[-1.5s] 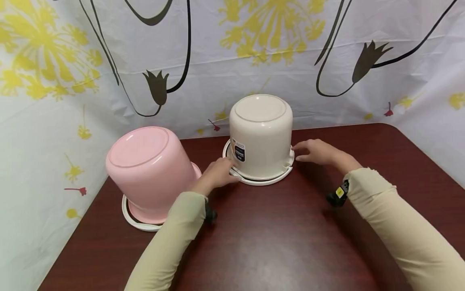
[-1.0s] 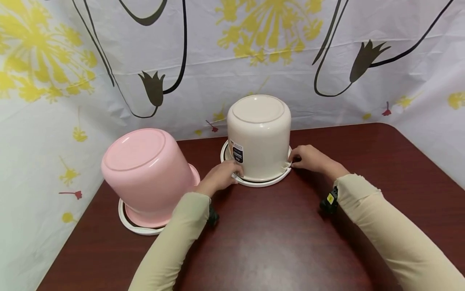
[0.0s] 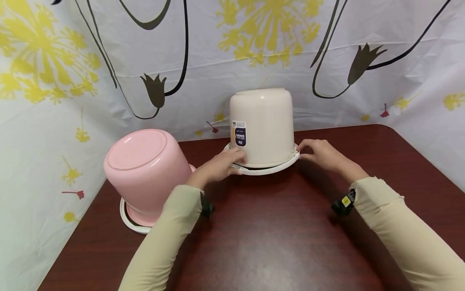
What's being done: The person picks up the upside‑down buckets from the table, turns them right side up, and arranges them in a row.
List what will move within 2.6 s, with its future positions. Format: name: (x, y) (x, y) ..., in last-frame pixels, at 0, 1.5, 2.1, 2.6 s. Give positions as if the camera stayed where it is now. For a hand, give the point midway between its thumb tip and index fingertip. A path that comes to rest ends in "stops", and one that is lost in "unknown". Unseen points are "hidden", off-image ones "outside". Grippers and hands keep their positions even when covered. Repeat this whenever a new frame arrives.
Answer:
cream plastic bucket: (262, 132) (275, 132) (274, 127) (269, 124)
left hand: (248, 169) (255, 135) (234, 123) (227, 117)
right hand: (303, 154) (319, 100) (318, 104) (320, 116)

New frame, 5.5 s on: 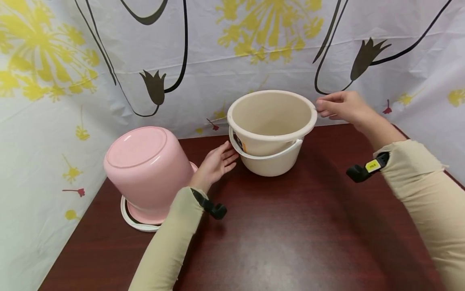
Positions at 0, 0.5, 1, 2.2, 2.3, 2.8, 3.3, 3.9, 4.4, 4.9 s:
pink plastic bucket: (148, 175) (148, 175) (148, 175) (148, 175) (148, 175) (150, 176) (150, 175) (147, 173) (149, 168) (150, 160)
left hand: (235, 142) (229, 147) (214, 164) (174, 209) (172, 212) (166, 221) (166, 224) (161, 223) (155, 216) (151, 206)
right hand: (322, 102) (317, 112) (274, 153) (208, 178) (207, 178) (205, 181) (204, 184) (202, 185) (201, 184) (202, 177)

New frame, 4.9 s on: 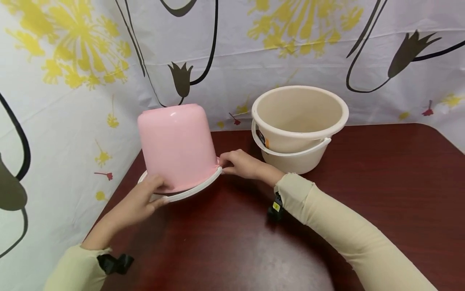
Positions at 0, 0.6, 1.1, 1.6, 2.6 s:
pink plastic bucket: (179, 151) (174, 140) (169, 141) (171, 144) (173, 120)
left hand: (175, 196) (175, 183) (164, 166) (132, 142) (124, 115)
right hand: (223, 171) (223, 156) (219, 131) (222, 121) (230, 115)

